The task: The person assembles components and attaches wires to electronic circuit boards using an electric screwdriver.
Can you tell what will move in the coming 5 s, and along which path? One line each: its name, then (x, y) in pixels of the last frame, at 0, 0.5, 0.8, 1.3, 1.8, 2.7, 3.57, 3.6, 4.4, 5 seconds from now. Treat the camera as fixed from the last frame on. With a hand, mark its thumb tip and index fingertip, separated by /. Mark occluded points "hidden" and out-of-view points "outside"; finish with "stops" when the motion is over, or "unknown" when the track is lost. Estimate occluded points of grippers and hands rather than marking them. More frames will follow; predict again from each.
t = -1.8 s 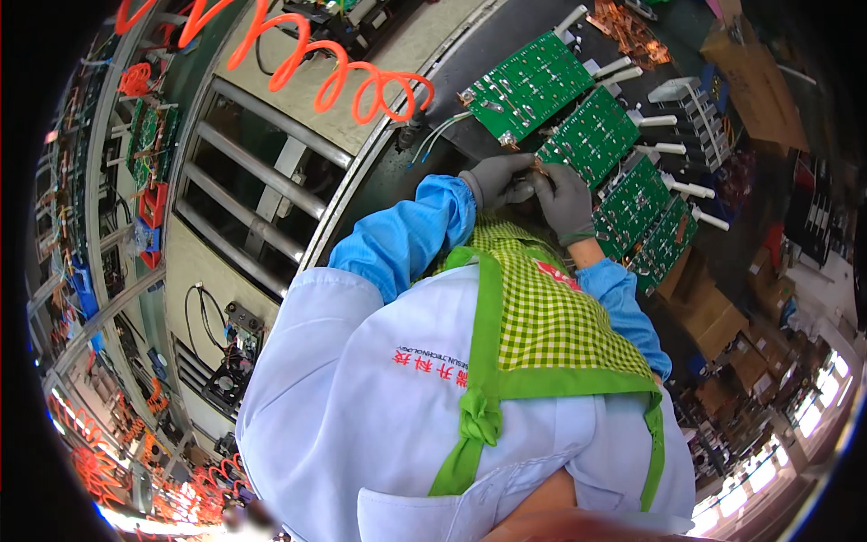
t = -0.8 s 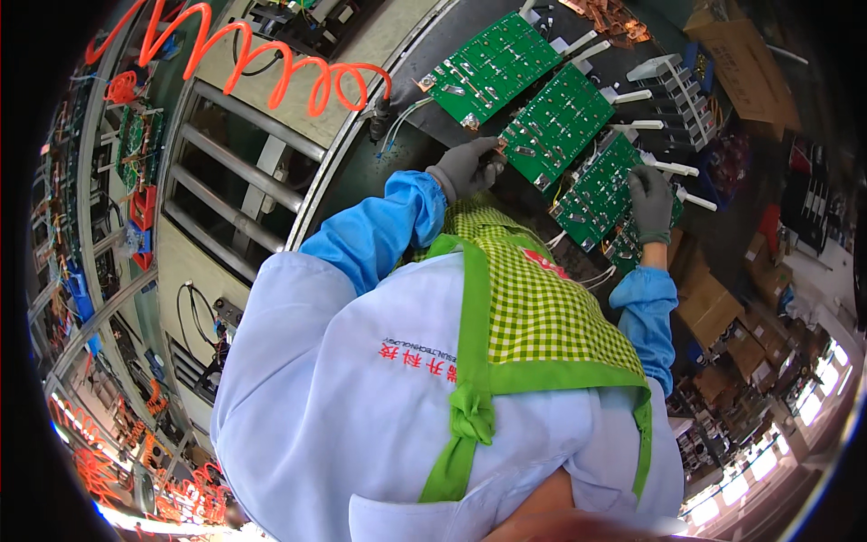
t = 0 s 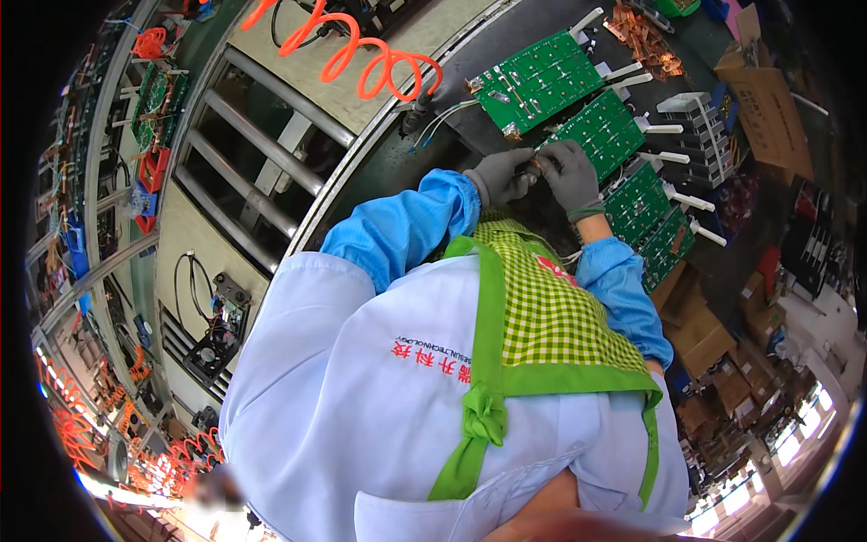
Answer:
right hand: (543, 160)/(546, 153) (541, 161)/(543, 151) (539, 162)/(539, 150) (607, 191)/(613, 180) (633, 209)/(640, 213) (629, 208)/(637, 205) (537, 164)/(539, 158) (537, 164)/(539, 158) (538, 160)/(539, 149) (539, 164)/(542, 151)

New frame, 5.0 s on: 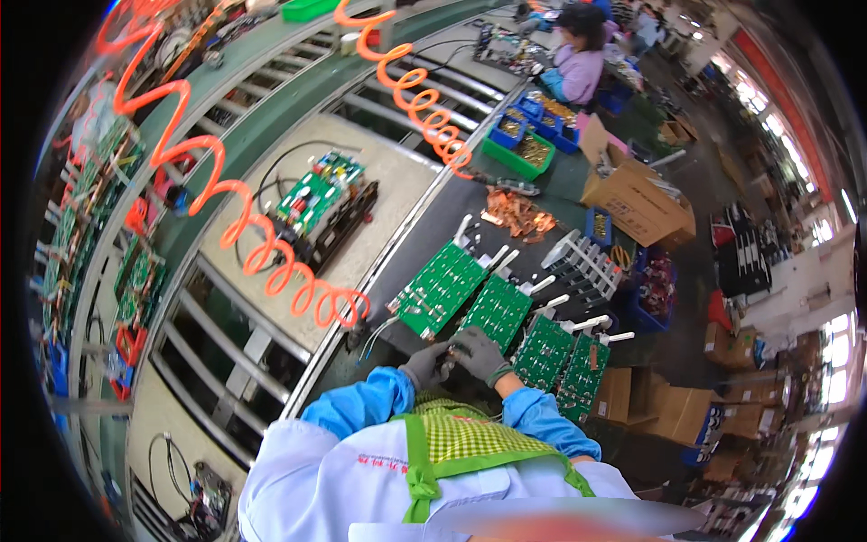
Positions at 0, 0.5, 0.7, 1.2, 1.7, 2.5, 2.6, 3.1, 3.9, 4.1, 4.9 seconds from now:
left hand: (446, 343)/(452, 352) (438, 344)/(445, 352) (438, 344)/(444, 351) (438, 345)/(444, 352) (437, 346)/(444, 355) (414, 338)/(427, 337) stops
right hand: (455, 352)/(455, 341) (449, 353)/(452, 345) (447, 352)/(451, 343) (448, 353)/(452, 344) (451, 358)/(454, 347) (429, 336)/(429, 330) stops

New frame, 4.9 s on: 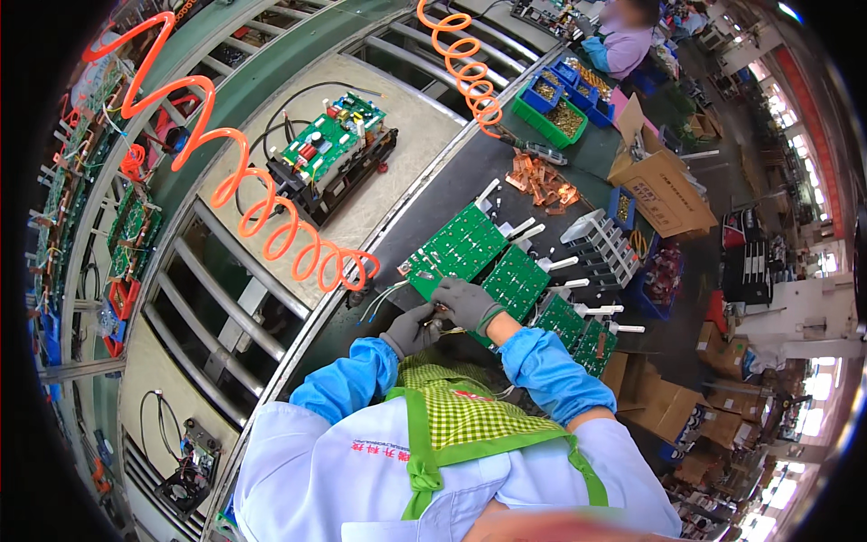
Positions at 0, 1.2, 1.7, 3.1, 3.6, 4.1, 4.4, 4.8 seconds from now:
right hand: (442, 310)/(440, 300) (442, 309)/(443, 302) (444, 310)/(443, 302) (447, 309)/(444, 303) (464, 289)/(460, 283) (444, 316)/(447, 308) (445, 316)/(449, 311) (460, 315)/(464, 311)

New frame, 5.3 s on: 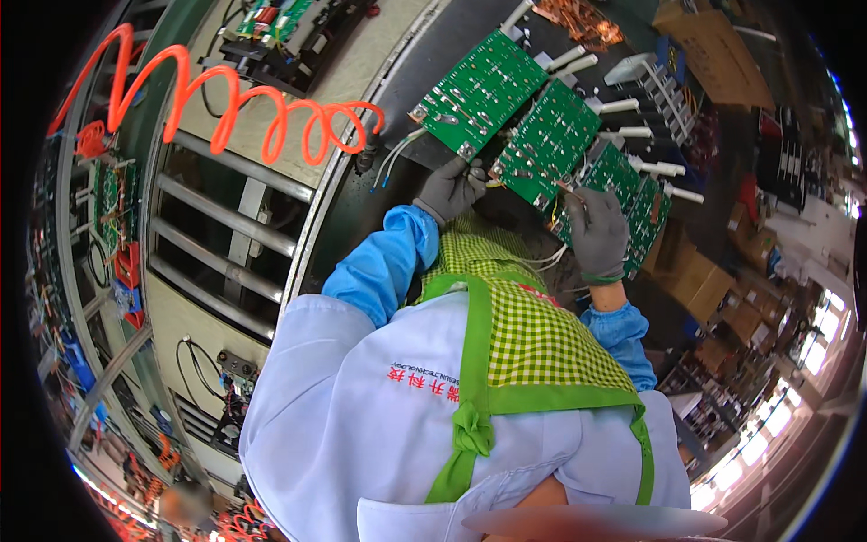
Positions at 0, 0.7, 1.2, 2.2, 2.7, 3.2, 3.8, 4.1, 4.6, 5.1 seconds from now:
flat copper strip: (565, 187) (598, 232) (576, 252) (557, 231) stops
left hand: (459, 156)/(474, 160) (536, 217)/(538, 225) (545, 213)/(548, 227) (554, 222)/(554, 233) (550, 224)/(552, 228) (544, 215)/(551, 226) stops
right hand: (573, 199)/(579, 194) (601, 241)/(606, 237) (576, 256)/(581, 251) (560, 240)/(565, 233) (578, 233)/(574, 222) (558, 225)/(557, 218) (575, 214)/(569, 206) (580, 221)/(570, 206) (557, 224)/(557, 213) (557, 225)/(557, 217)

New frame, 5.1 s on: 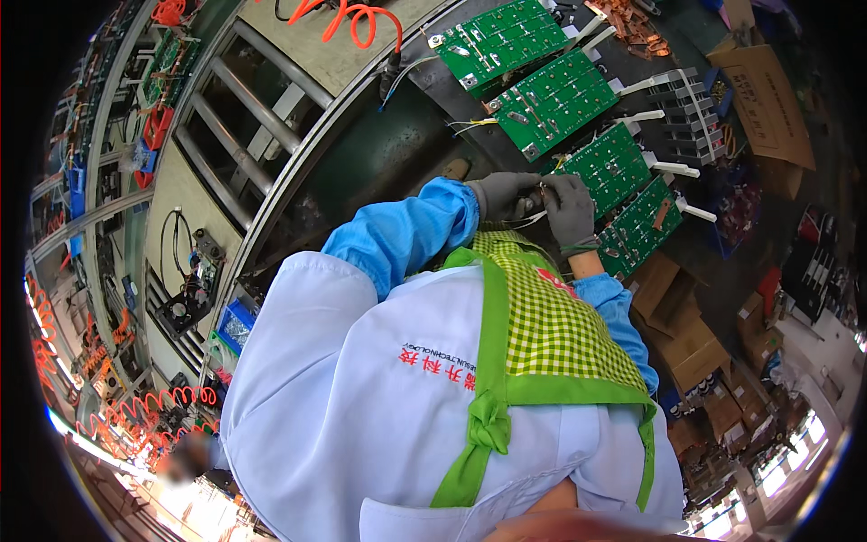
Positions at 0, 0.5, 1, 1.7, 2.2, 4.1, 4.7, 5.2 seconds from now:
flat copper strip: (661, 214) (661, 214) (661, 214) (661, 214) (670, 211) (609, 272) (596, 244) (594, 240)
left hand: (539, 177)/(541, 194) (539, 176)/(541, 192) (541, 176)/(541, 190) (535, 173)/(539, 186) (505, 215)/(514, 215) (587, 225)/(587, 232) (584, 226)/(594, 244) (590, 234)/(594, 249)
right hand: (547, 189)/(550, 181) (548, 189)/(549, 178) (551, 194)/(555, 185) (562, 194)/(561, 181) (658, 216)/(671, 214) (614, 276)/(613, 269) (598, 257)/(602, 249) (620, 184)/(624, 166)

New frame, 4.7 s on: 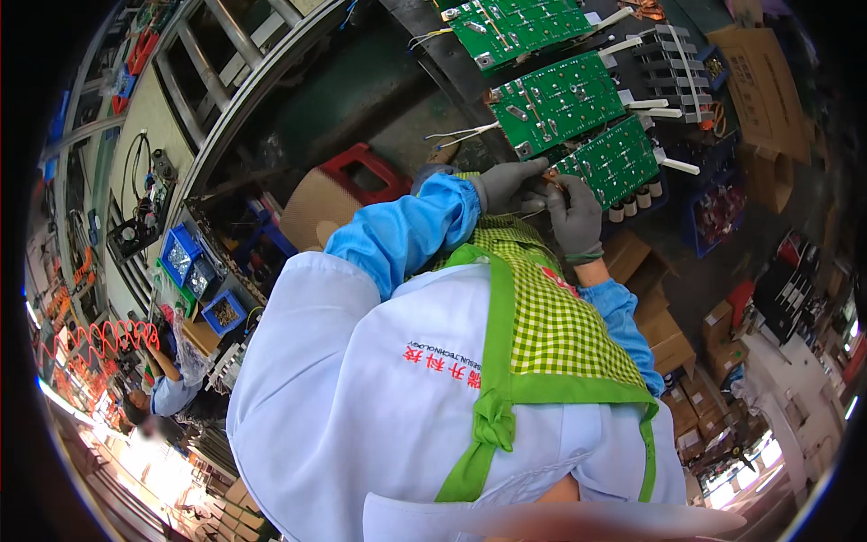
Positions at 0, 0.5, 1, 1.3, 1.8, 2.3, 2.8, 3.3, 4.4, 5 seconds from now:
left hand: (541, 160)/(552, 183) (548, 170)/(552, 188) (552, 174)/(552, 188) (545, 175)/(547, 187) (540, 183)/(544, 186) (546, 176)/(547, 185) (548, 188)/(553, 185) (547, 172)/(547, 187) (542, 163)/(547, 172) (538, 190)/(547, 184)
right hand: (553, 188)/(559, 181) (586, 114)/(592, 98) (582, 96)/(585, 89) (589, 138)/(591, 128) (553, 185)/(554, 176) (571, 155)/(571, 144) (577, 89)/(578, 81) (559, 177)/(562, 171) (554, 176)/(559, 169) (550, 175)/(555, 167)

